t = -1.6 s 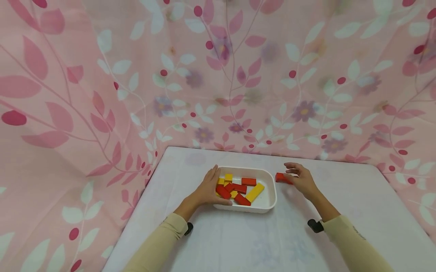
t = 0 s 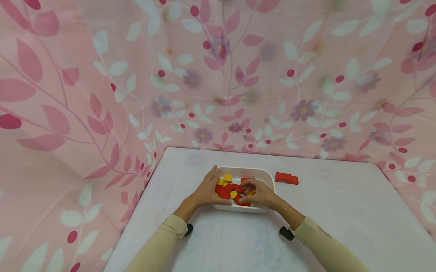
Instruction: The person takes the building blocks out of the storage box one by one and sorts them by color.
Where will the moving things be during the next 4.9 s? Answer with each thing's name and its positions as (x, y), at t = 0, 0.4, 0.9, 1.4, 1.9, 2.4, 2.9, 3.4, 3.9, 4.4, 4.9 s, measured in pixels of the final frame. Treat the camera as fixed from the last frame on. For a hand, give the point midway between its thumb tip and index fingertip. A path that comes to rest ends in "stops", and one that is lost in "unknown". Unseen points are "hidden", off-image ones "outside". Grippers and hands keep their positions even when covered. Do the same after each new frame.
red rectangular block: (241, 200) (240, 199) (241, 199) (241, 199) (240, 197) (241, 193) (241, 194) (243, 192) stops

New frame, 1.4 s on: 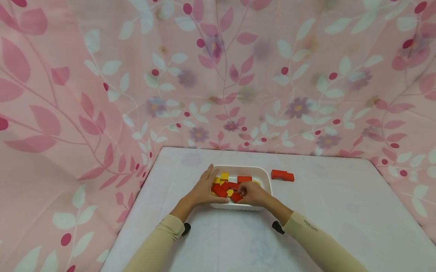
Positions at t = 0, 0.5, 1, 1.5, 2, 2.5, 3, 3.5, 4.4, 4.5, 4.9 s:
red rectangular block: (237, 197) (236, 196) (237, 191) (237, 192) (239, 190) (241, 191) (241, 192) (241, 190) (269, 185) (273, 186) (293, 186)
right hand: (236, 200) (234, 200) (234, 194) (233, 195) (234, 193) (236, 193) (236, 194) (236, 193) (264, 187) (268, 187) (288, 188)

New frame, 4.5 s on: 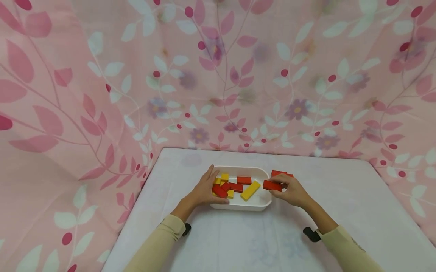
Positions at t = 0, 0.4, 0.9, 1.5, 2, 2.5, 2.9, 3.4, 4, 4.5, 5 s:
red rectangular block: (272, 186) (292, 186) (305, 183) (305, 179) (304, 179) stops
right hand: (268, 188) (288, 188) (301, 184) (303, 182) (302, 181) (299, 180) (298, 179) (298, 179) (298, 178) (299, 178) (305, 175)

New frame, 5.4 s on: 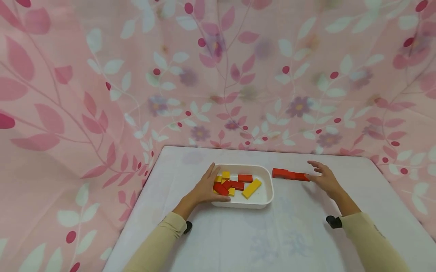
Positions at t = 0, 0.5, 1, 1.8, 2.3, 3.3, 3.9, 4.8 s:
right hand: (305, 169) (284, 165) (263, 167) (244, 171) (240, 175) (239, 177) (238, 178) (241, 180)

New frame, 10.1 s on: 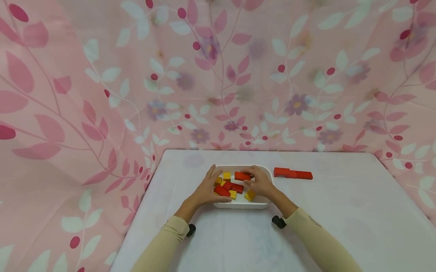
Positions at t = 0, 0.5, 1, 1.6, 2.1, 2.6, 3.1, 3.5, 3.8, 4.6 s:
red rectangular block: (243, 176) (257, 173) (282, 169) (310, 171) (318, 174) (323, 178) (322, 178) (321, 176) stops
right hand: (240, 178) (255, 174) (282, 171) (310, 173) (317, 176) (324, 180) (322, 180) (322, 179) stops

